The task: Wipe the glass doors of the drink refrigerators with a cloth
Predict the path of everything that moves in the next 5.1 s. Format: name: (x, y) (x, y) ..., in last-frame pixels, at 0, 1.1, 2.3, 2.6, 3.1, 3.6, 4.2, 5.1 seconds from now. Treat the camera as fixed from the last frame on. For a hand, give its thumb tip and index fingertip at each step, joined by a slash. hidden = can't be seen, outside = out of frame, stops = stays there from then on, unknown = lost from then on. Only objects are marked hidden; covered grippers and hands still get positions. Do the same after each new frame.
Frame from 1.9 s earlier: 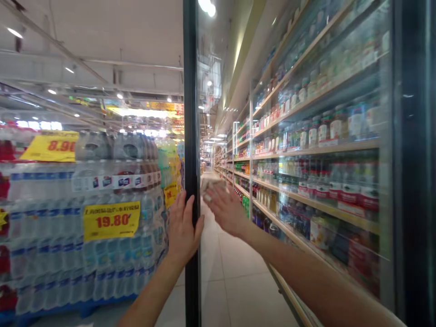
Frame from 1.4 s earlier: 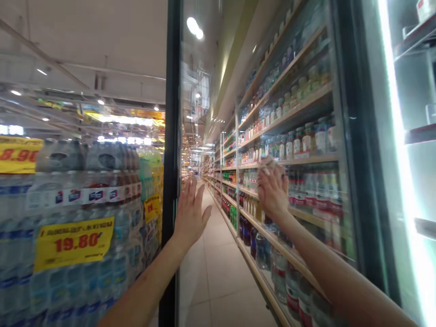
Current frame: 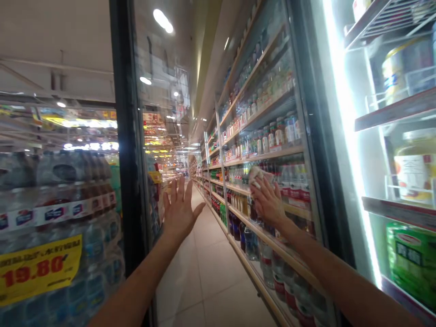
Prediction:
small whitish cloth: (259, 179) (292, 157) (263, 143) (216, 160) (233, 161) (230, 167) (197, 152) (221, 163)
right hand: (259, 196)/(253, 183) (278, 163)/(280, 150) (252, 156)/(252, 142) (215, 175)/(211, 158) (245, 171)/(246, 154) (243, 174)/(243, 157) stops

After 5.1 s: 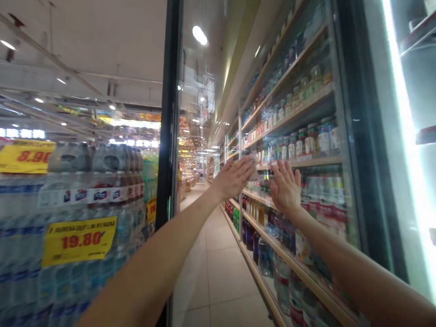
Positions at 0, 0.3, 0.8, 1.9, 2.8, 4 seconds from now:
small whitish cloth: (248, 166) (218, 149) (242, 164) (272, 224) (225, 238) (216, 198)
left hand: (242, 176)/(250, 163) (225, 166)/(226, 151) (244, 182)/(248, 167) (263, 234)/(278, 225) (217, 239)/(229, 228) (221, 222)/(229, 208)
right hand: (271, 180)/(270, 164) (269, 181)/(270, 163) (279, 183)/(281, 164) (283, 183)/(281, 166) (282, 184)/(281, 167) (277, 194)/(277, 176)

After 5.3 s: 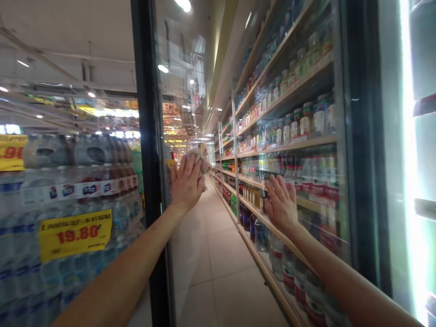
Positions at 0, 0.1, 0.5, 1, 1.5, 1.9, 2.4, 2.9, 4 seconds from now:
small whitish cloth: (198, 163) (203, 173) (184, 165) (187, 163) (212, 162) (324, 158) (319, 159) (275, 170) (335, 174)
left hand: (207, 184)/(208, 168) (211, 193)/(213, 177) (198, 185)/(195, 166) (208, 176)/(199, 159) (188, 173)/(183, 156) (209, 186)/(201, 167) stops
right hand: (266, 200)/(266, 182) (265, 200)/(266, 182) (266, 199)/(266, 182) (266, 199)/(264, 181) (199, 182)/(196, 167) (309, 166)/(309, 154) (300, 168)/(302, 153) (267, 187)/(265, 169) (314, 170)/(326, 157)

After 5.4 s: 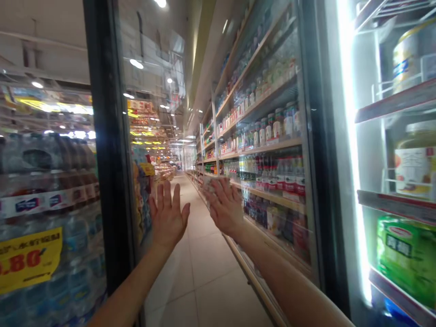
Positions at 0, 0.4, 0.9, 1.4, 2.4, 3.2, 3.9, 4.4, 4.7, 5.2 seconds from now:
small whitish cloth: (215, 186) (290, 186) (293, 188) (293, 184) (225, 200) (290, 205) (257, 214) (269, 218) (257, 246) (249, 243)
left hand: (188, 203)/(177, 183) (188, 203)/(178, 184) (188, 204)/(179, 185) (188, 204)/(180, 185) (188, 208)/(179, 190) (192, 223)/(184, 207) (203, 237)/(190, 219) (203, 243)/(192, 225) unknown
right hand: (216, 203)/(208, 187) (275, 189)/(285, 173) (280, 194)/(287, 178) (279, 191)/(284, 175) (227, 217)/(219, 203) (278, 218)/(284, 202) (249, 233)/(245, 216) (257, 237)/(255, 221) (258, 262)/(249, 250) (253, 260)/(244, 247)

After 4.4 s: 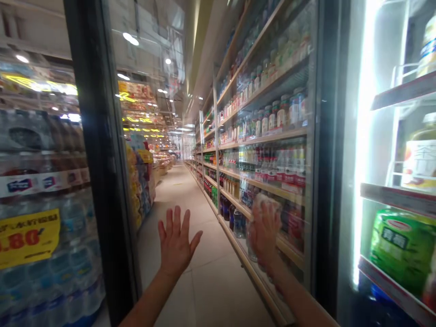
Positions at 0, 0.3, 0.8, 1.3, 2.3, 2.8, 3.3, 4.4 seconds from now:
small whitish cloth: (266, 207) (252, 233) (244, 230) (241, 220) (251, 191) (254, 183) (269, 169) (240, 145)
right hand: (253, 225)/(252, 210) (252, 248)/(244, 237) (248, 246)/(239, 233) (247, 235)/(239, 222) (248, 207)/(243, 192) (246, 200)/(243, 185) (258, 187)/(258, 172) (242, 162)/(233, 149)

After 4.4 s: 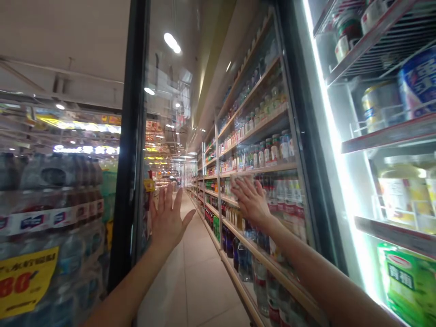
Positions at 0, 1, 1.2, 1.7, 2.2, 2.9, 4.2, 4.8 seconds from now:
small whitish cloth: (241, 183) (240, 141) (229, 151) (194, 166) (149, 175) (163, 184) (205, 283) (271, 222)
right hand: (244, 197)/(235, 186) (238, 154)/(234, 139) (232, 163)/(227, 149) (201, 177)/(189, 165) (157, 184)/(142, 174) (161, 210)/(150, 195) (216, 290)/(200, 286) (255, 241)/(256, 223)

